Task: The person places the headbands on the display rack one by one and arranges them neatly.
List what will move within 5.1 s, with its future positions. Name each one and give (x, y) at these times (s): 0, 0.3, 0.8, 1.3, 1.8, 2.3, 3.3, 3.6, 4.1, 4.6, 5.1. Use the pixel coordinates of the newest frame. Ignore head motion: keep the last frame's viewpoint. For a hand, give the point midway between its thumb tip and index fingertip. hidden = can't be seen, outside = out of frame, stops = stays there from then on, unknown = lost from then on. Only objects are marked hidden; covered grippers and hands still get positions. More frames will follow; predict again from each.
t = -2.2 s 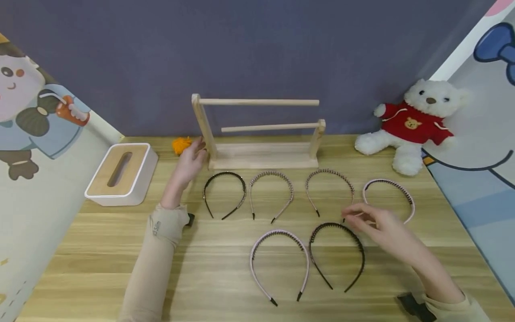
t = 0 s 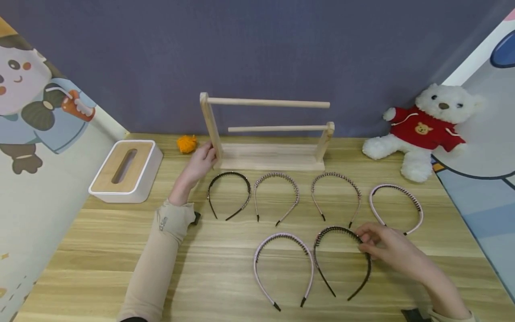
black headband with pink rhinestones: (340, 228) (340, 224) (354, 208) (365, 192) (368, 179) (371, 168) (371, 144) (369, 138) (365, 130) (361, 117) (359, 107)
right hand: (360, 245) (362, 242) (380, 228) (393, 213) (395, 199) (393, 190) (386, 168) (383, 162) (377, 151) (372, 139) (368, 128)

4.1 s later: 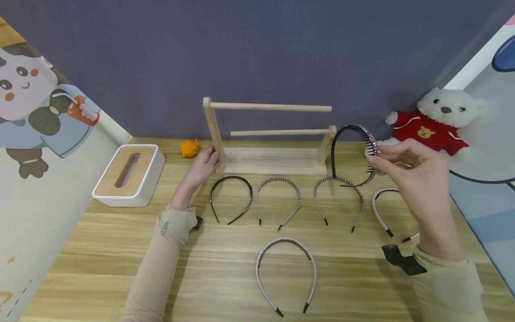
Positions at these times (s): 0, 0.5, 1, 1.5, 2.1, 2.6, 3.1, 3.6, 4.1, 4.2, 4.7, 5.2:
black headband with pink rhinestones: (367, 133) (363, 121) (361, 110) (351, 101) (332, 94) (309, 92) (287, 88) (268, 86) (246, 85) (243, 85) (230, 91) (222, 98)
right hand: (379, 155) (374, 143) (370, 131) (358, 122) (338, 116) (315, 113) (292, 109) (272, 108) (249, 109) (245, 109) (232, 113) (223, 118)

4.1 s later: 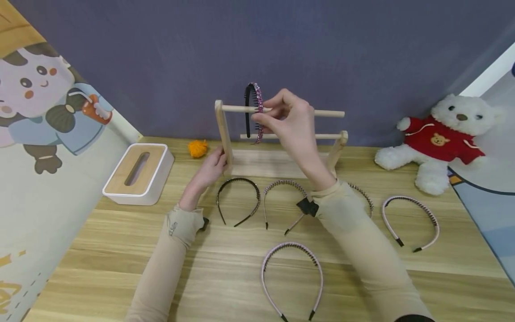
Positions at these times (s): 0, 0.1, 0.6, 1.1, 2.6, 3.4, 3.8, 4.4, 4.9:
black headband with pink rhinestones: (257, 88) (253, 88) (240, 93) (232, 100) (230, 106) stops
right hand: (260, 111) (256, 111) (242, 115) (234, 120) (246, 128) (281, 173) (292, 198) (303, 234) (304, 249)

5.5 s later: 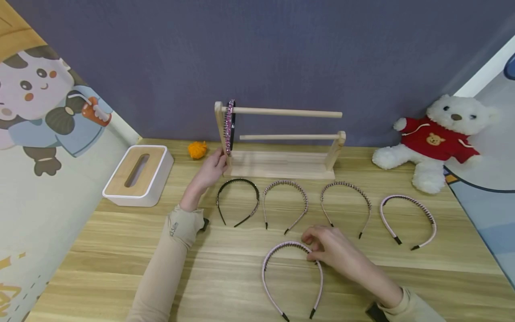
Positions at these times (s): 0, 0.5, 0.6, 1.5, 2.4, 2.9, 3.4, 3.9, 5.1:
light pink headband: (291, 243) (292, 243) (293, 243) (292, 236) (298, 220) (302, 211) (306, 201) (312, 189) (333, 149)
right hand: (306, 254) (307, 255) (307, 255) (308, 248) (317, 234) (324, 224) (330, 215) (337, 204) (360, 170)

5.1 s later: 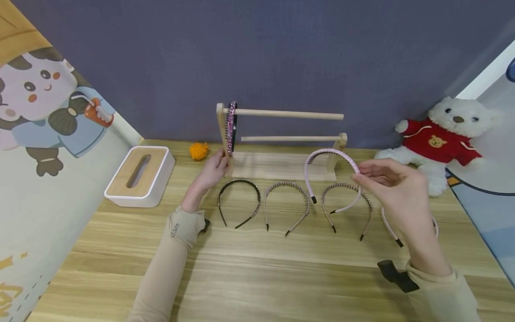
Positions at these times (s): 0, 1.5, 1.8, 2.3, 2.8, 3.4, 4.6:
light pink headband: (335, 151) (369, 115) (373, 108) (368, 99) (360, 94) (342, 91) (302, 91)
right hand: (361, 172) (389, 142) (390, 135) (386, 127) (375, 121) (356, 116) (314, 116)

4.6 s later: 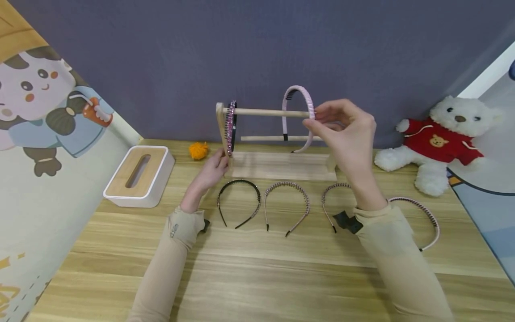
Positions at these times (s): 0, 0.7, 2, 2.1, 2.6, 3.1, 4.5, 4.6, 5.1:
light pink headband: (303, 89) (281, 87) (253, 99) (253, 98) (250, 101) (251, 105) (252, 109) stops
right hand: (315, 115) (290, 111) (258, 121) (257, 121) (252, 122) (255, 120) (311, 138) (317, 139) (339, 148)

